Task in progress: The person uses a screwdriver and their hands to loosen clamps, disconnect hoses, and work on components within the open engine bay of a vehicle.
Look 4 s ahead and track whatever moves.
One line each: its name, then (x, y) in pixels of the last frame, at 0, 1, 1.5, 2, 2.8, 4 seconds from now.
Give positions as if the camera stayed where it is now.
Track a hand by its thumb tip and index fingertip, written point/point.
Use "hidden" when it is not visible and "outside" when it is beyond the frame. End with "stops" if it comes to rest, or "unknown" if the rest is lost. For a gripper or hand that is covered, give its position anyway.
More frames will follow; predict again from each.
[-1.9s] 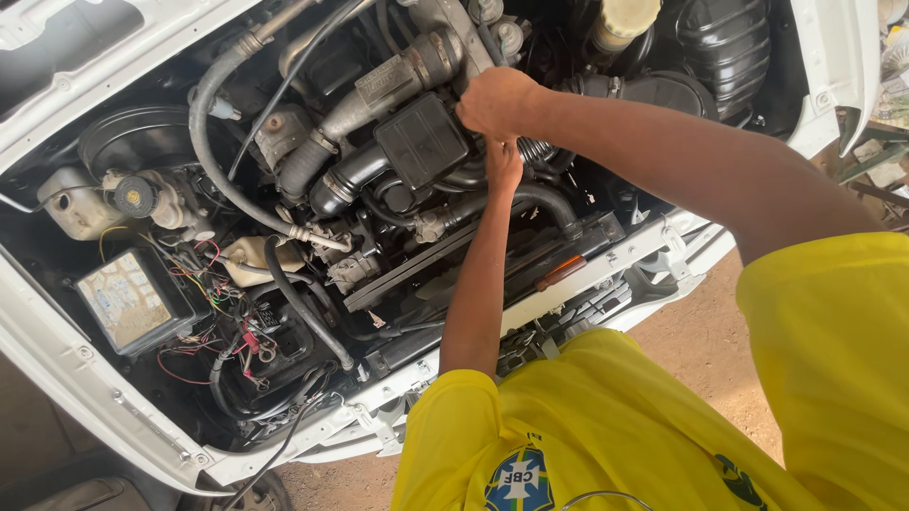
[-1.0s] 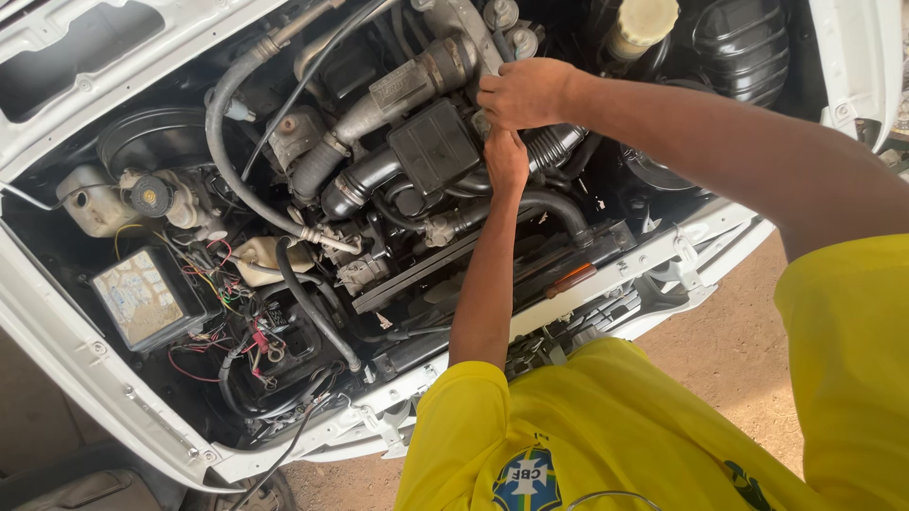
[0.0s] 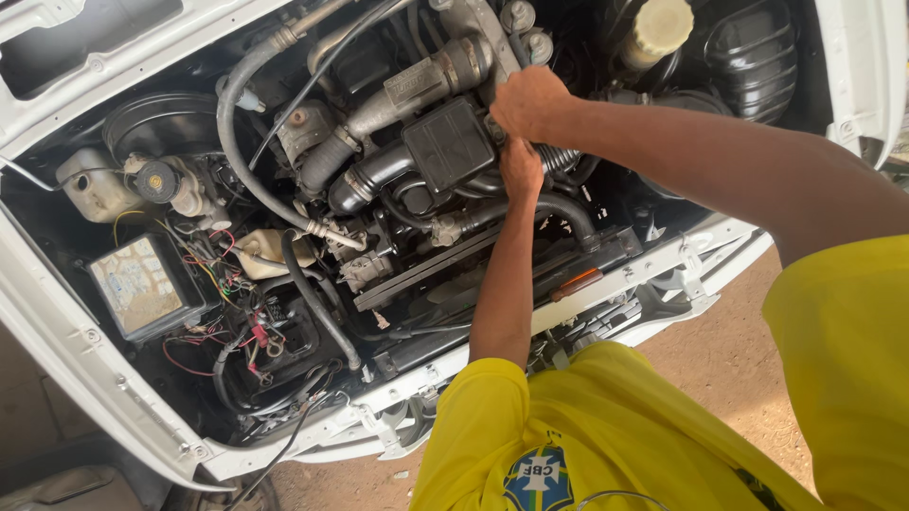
green and yellow screwdriver: hidden hidden (525, 138) (522, 116) (523, 120) (523, 124)
left hand: (526, 139)/(524, 134) (539, 137)/(528, 132) (531, 142)/(523, 135) (520, 162)/(516, 128) (518, 159)/(516, 129) (527, 142)/(518, 128)
right hand: (520, 120)/(531, 117) (541, 126)/(550, 114) (543, 124)/(533, 115) (544, 88)/(523, 89) (544, 102)/(523, 99) (532, 99)/(526, 91)

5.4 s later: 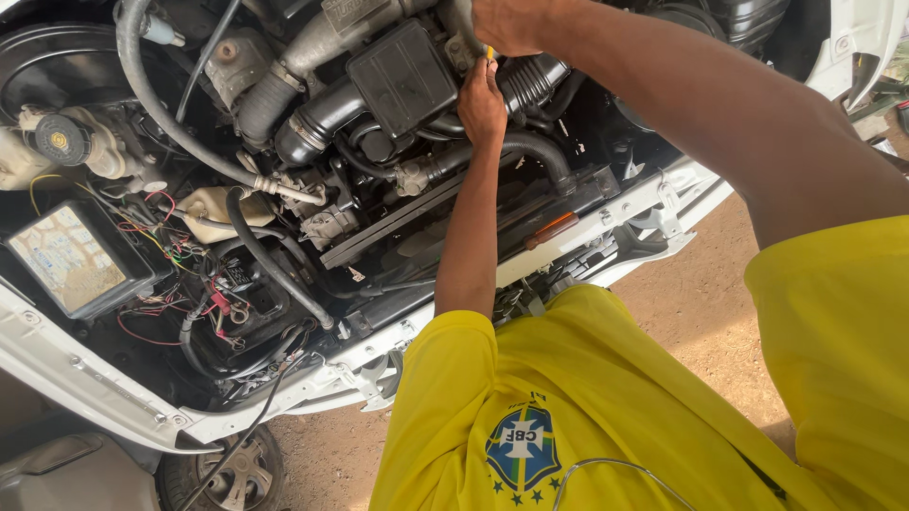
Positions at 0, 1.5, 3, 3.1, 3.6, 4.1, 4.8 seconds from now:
green and yellow screwdriver: (490, 53) (480, 50) (482, 62) (483, 62) (491, 62) (554, 101) (466, 32)
left hand: (494, 67)/(490, 60) (491, 63)/(489, 58) (493, 70)/(489, 63) (494, 71)/(492, 64) (497, 66)/(496, 66) (521, 94)/(515, 82) (444, 12)/outside
right hand: (511, 32)/(524, 23) (485, 25)/(491, 7) (502, 56)/(515, 43) (502, 55)/(512, 43) (513, 57)/(514, 37) (580, 120)/(589, 104) (480, 59)/(480, 65)

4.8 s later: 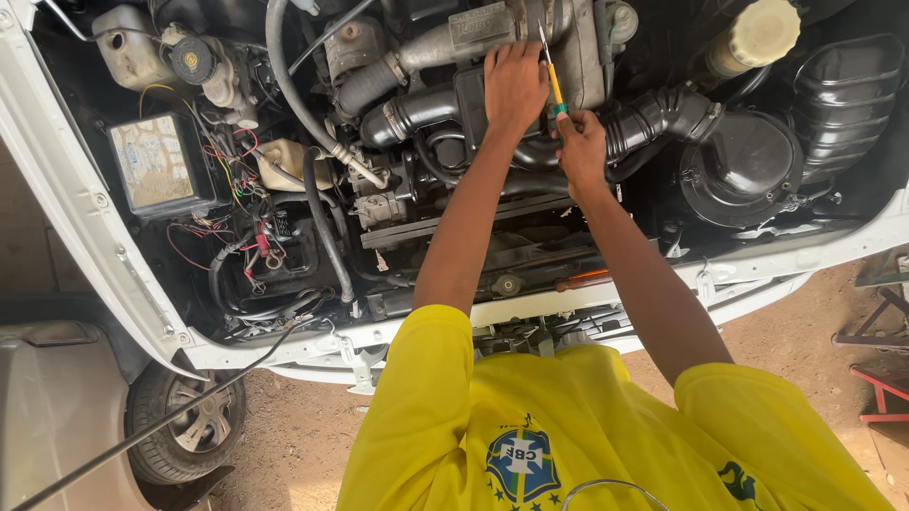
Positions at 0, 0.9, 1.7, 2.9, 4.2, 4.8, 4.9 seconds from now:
green and yellow screwdriver: (555, 88) (547, 86) (544, 69) (559, 99) (566, 72) stops
left hand: (542, 65)/(537, 47) (544, 71)/(543, 56) (545, 71)/(543, 55) (544, 74)/(540, 55) (557, 81)/(565, 56) (558, 90)/(564, 55) (557, 95)/(562, 58)
right hand: (560, 116)/(557, 120) (554, 101)/(546, 112) (552, 100)/(547, 109) (564, 119)/(561, 142) (566, 99)/(577, 93) stops

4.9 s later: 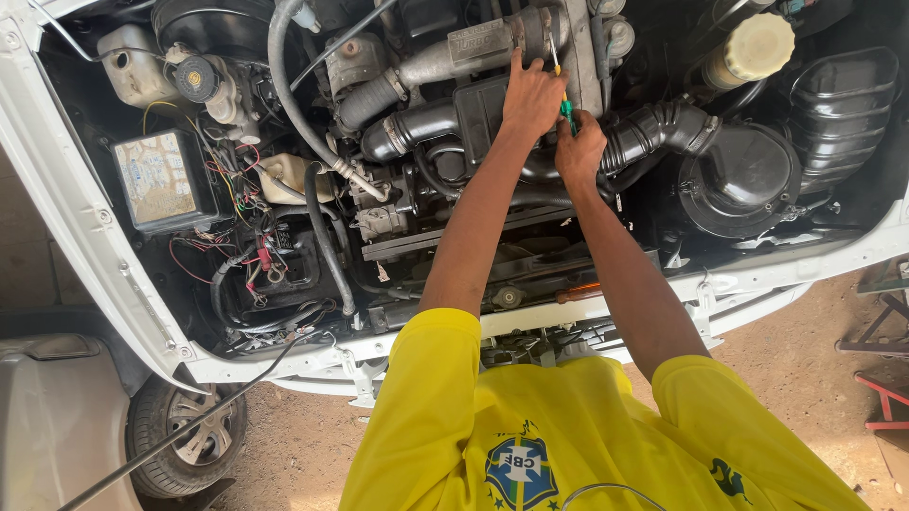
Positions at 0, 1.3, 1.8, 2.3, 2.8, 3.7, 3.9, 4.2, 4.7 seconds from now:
green and yellow screwdriver: (561, 89) (561, 87) (562, 87) (554, 85) (561, 84) (558, 74) (560, 78) (576, 107) (570, 249)
left hand: (554, 112)/(558, 76) (553, 109)/(559, 77) (559, 112)/(559, 74) (547, 111)/(554, 74) (557, 105)/(560, 77) (558, 103)/(563, 74) (553, 96)/(562, 78) (541, 104)/(566, 68) (555, 191)/(549, 168)
right hand: (562, 119)/(573, 113) (561, 120)/(569, 114) (565, 114)/(571, 119) (568, 100)/(557, 124) (563, 109)/(573, 124) (565, 101)/(564, 120) (572, 103)/(562, 123) (583, 127)/(574, 149) (581, 271)/(573, 288)

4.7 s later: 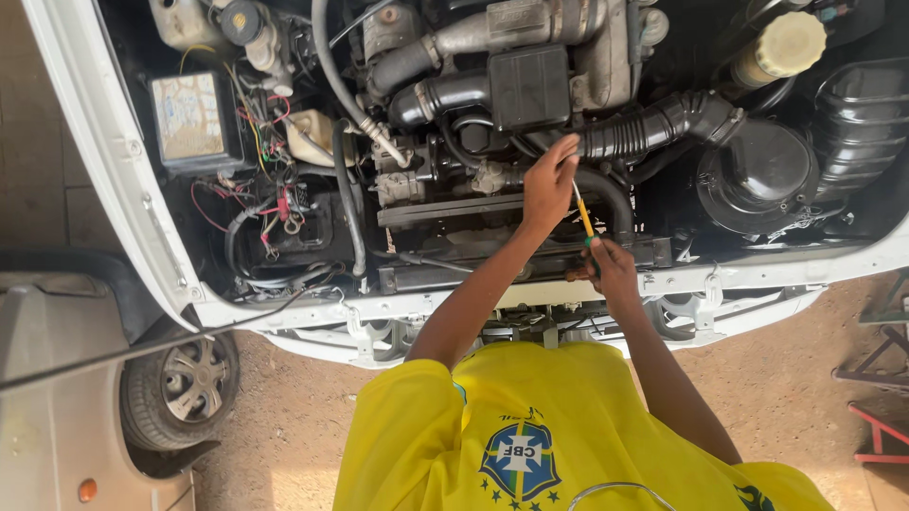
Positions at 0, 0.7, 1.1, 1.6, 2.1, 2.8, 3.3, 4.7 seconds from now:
green and yellow screwdriver: (585, 219) (526, 276) (520, 294) (483, 310) (437, 343) (351, 434) (241, 427) (208, 172)
left hand: (577, 157)/(573, 135) (480, 228)/(489, 233) (470, 236)/(481, 242) (458, 269)/(463, 263) (419, 303)/(427, 300) (332, 403)/(332, 376) (203, 387)/(200, 368) (217, 149)/(232, 140)
right hand: (595, 241)/(584, 258) (541, 298)/(540, 309) (538, 322)/(538, 333) (492, 339)/(489, 346) (437, 378)/(442, 384) (357, 464)/(364, 459) (250, 453)/(264, 443) (175, 200)/(199, 193)

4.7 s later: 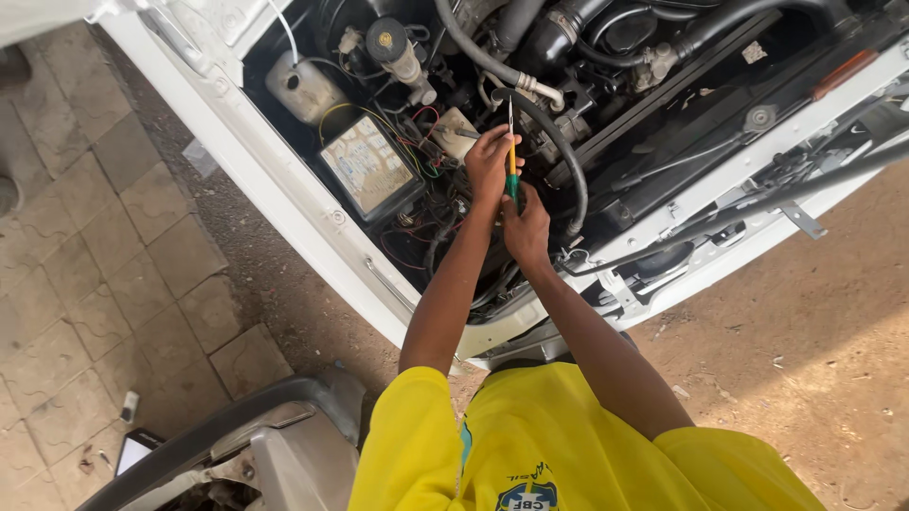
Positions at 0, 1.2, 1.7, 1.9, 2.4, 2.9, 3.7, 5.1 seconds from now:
green and yellow screwdriver: (511, 160) (631, 150) (502, 91) (502, 91) (505, 92) (500, 85) (513, 83) (518, 87)
left hand: (508, 135)/(509, 126) (463, 82)/(463, 60) (468, 77)/(465, 40) (469, 74)/(467, 38) (456, 67)/(468, 44) (458, 67)/(466, 40) (459, 65)/(467, 39) (465, 56)/(470, 35)
right hand: (504, 198)/(513, 185) (640, 187)/(647, 196) (514, 110)/(520, 113) (510, 110)/(520, 108) (514, 109)/(523, 108) (512, 109)/(523, 109) (522, 100)/(536, 106) (532, 96)/(533, 116)

